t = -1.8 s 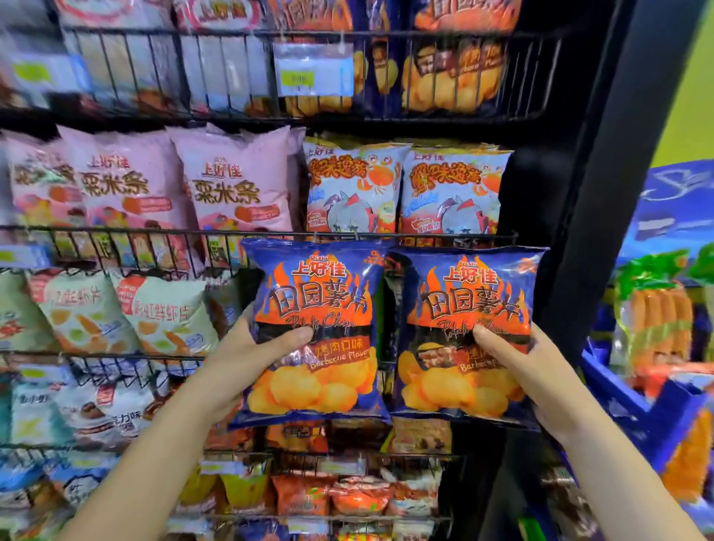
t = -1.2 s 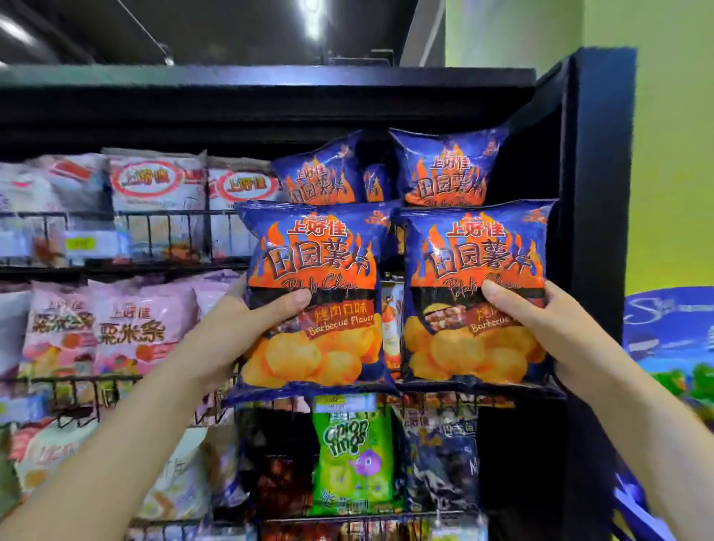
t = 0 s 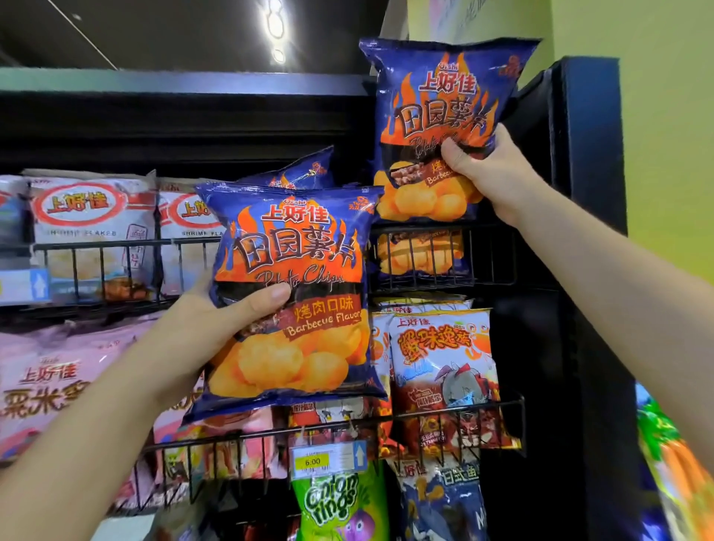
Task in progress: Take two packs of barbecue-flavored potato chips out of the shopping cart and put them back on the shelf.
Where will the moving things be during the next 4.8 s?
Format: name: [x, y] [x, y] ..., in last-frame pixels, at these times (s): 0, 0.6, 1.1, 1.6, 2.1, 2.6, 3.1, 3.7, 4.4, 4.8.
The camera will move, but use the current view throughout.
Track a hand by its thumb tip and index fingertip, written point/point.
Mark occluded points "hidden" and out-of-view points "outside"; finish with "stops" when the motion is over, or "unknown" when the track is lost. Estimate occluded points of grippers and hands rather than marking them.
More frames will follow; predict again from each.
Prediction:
blue barbecue potato chip bag: [290, 299] [298, 309] [298, 319] [315, 309] [311, 227] [296, 116] [312, 194] [316, 218] stops
blue barbecue potato chip bag: [440, 134] [437, 194] [437, 210] [440, 207] stops
left hand: [295, 298]/[276, 255] [292, 300]/[284, 268] [291, 326]/[282, 278] [315, 308]/[292, 272] [306, 221]/[286, 196] [277, 141]/[256, 111] [289, 192]/[256, 150] [297, 221]/[266, 181] [355, 375]/[346, 314] [492, 503]/[479, 419]
right hand: [436, 147]/[460, 131] [434, 198]/[438, 187] [438, 215]/[444, 214] [452, 218]/[484, 191] [359, 182]/[369, 185] [303, 139]/[344, 104] [317, 187]/[349, 180] [315, 215]/[362, 202] [407, 377]/[411, 313] [539, 536]/[539, 451]

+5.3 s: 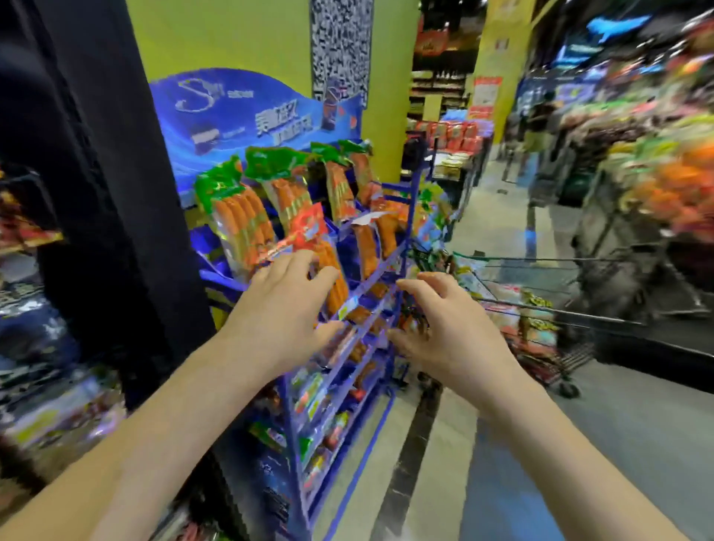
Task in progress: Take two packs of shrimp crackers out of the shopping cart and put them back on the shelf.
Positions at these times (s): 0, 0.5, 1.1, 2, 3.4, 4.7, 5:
white Oishi shrimp flakes bag: hidden [500, 319] [500, 319] [500, 319] [500, 318] [544, 305] [548, 305]
white Oishi shrimp flakes bag: hidden [504, 294] [504, 294] [504, 294] [504, 294] [505, 295] [496, 311]
left hand: [347, 325]/[338, 269] [558, 313]/[548, 277] [547, 283]/[543, 261] [517, 263]/[515, 253] [505, 289]/[496, 287] [509, 288]/[503, 290] [495, 294]/[483, 301]
right hand: [385, 332]/[397, 281] [592, 327]/[601, 294] [577, 289]/[586, 272] [537, 264]/[545, 257] [506, 309]/[517, 317] [550, 298]/[553, 301] [555, 294]/[557, 304]

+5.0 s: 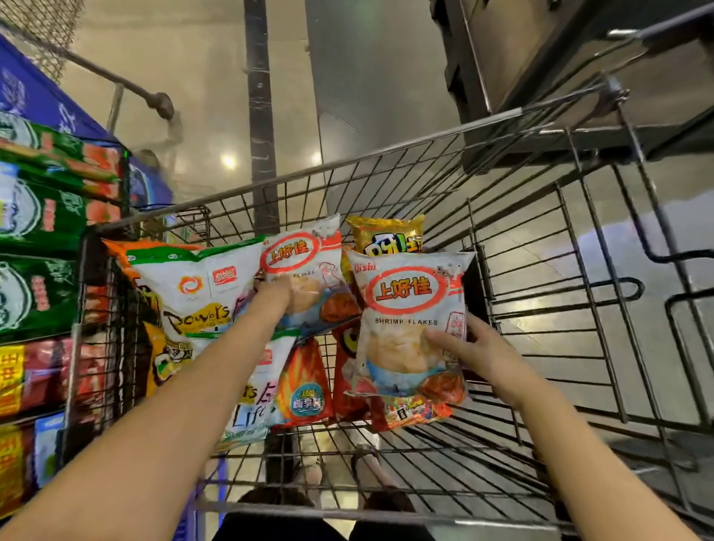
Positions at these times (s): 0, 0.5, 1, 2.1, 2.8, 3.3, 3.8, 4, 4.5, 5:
white Oishi shrimp flakes bag: [409, 326] [413, 315] [470, 293] [353, 248] outside hidden hidden hidden hidden hidden
white Oishi shrimp flakes bag: [307, 277] [312, 275] [322, 270] [97, 322] outside hidden hidden hidden hidden hidden
left hand: [284, 273]/[267, 285] [314, 278]/[297, 291] [328, 276]/[306, 259] outside unknown
right hand: [427, 334]/[431, 319] [434, 320]/[435, 305] [506, 304]/[495, 281] [409, 247]/[386, 220] outside unknown

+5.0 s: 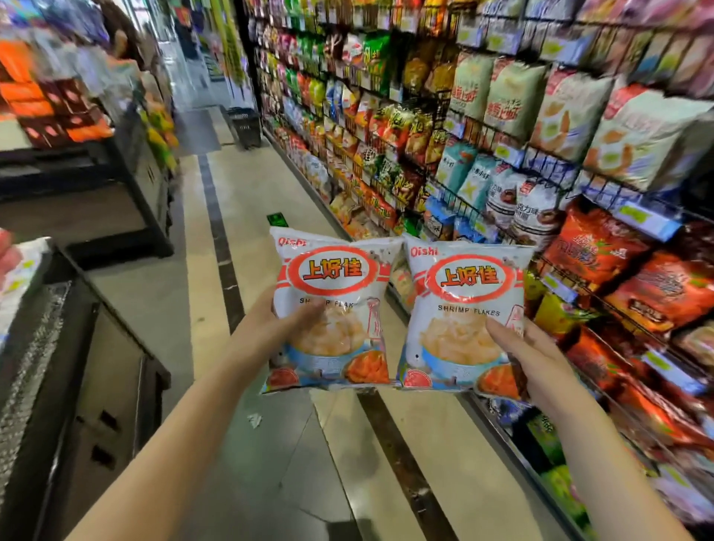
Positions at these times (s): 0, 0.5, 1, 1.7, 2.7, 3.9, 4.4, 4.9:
white Oishi shrimp flakes bag: [464, 317] [489, 248] [596, 158] outside outside outside outside outside
white Oishi shrimp flakes bag: [331, 311] [385, 207] [478, 121] outside outside outside outside outside
left hand: [326, 300]/[319, 287] [384, 200]/[389, 192] [478, 103]/[486, 98] outside outside outside outside outside
right hand: [490, 324]/[482, 306] [496, 242]/[500, 237] [604, 145]/[609, 149] outside outside outside outside outside

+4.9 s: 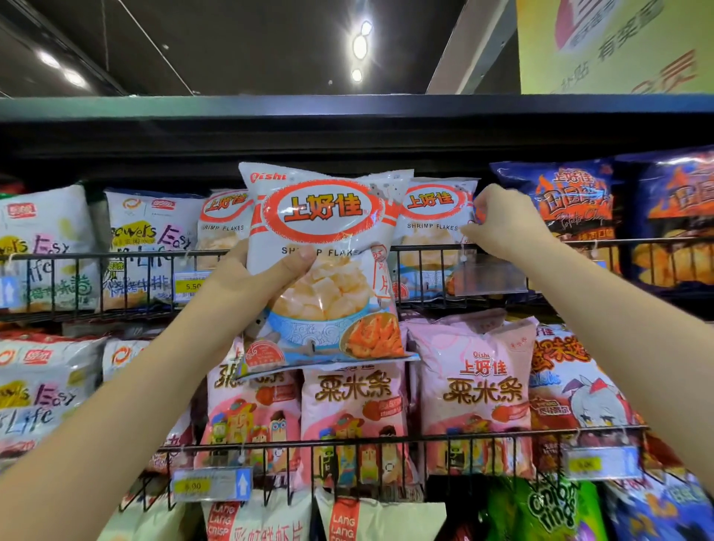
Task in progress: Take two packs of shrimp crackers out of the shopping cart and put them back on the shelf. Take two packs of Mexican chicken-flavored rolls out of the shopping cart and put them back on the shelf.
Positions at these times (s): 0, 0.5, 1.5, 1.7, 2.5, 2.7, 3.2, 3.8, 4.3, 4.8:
white Oishi shrimp flakes bag: [324, 268] [340, 134] [335, 216] [333, 228] [336, 233] [335, 232] [335, 232] hidden hidden hidden
left hand: [315, 247]/[298, 247] [321, 125]/[281, 128] [305, 220]/[281, 164] [310, 233]/[287, 173] [311, 234]/[288, 220] [306, 245]/[281, 213] [464, 396]/[455, 337] outside unknown
right hand: [464, 225]/[480, 207] [349, 157]/[367, 151] [342, 219]/[361, 223] [333, 233]/[357, 242] [344, 236]/[377, 247] [355, 236]/[395, 251] [520, 381]/[530, 321] outside unknown

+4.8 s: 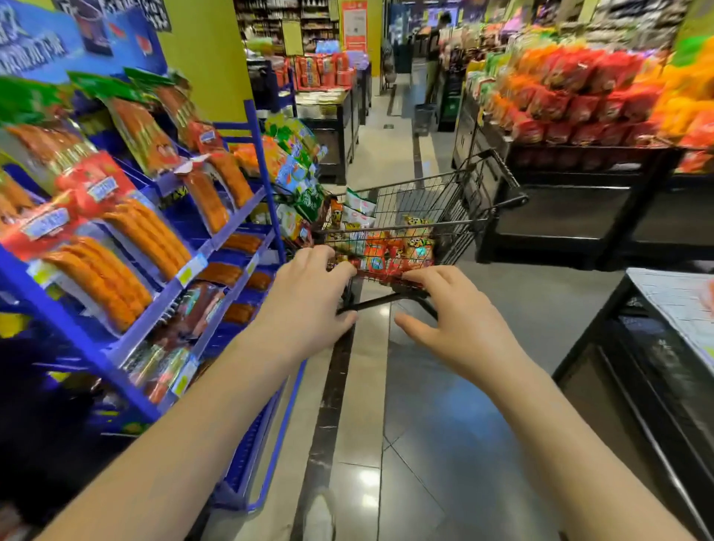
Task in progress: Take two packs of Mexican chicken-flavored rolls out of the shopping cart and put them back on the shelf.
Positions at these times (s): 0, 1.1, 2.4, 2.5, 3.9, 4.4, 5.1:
white and green chicken roll bag: [355, 226] [355, 226] [355, 226] [355, 226] [343, 215] [339, 211] [348, 184]
white and green chicken roll bag: [359, 205] [359, 205] [359, 205] [359, 205] [359, 205] [358, 208] [385, 184]
left hand: [361, 308]/[353, 262] [352, 195]/[352, 181] [348, 213]/[345, 207] [350, 217]/[341, 212] [345, 217]/[339, 216] [340, 212]/[335, 214] [351, 179]/[347, 186]
right hand: [397, 314]/[406, 270] [368, 195]/[376, 176] [363, 205]/[368, 198] [363, 207]/[367, 201] [367, 213]/[374, 213] [356, 221]/[363, 222] [383, 189]/[389, 193]

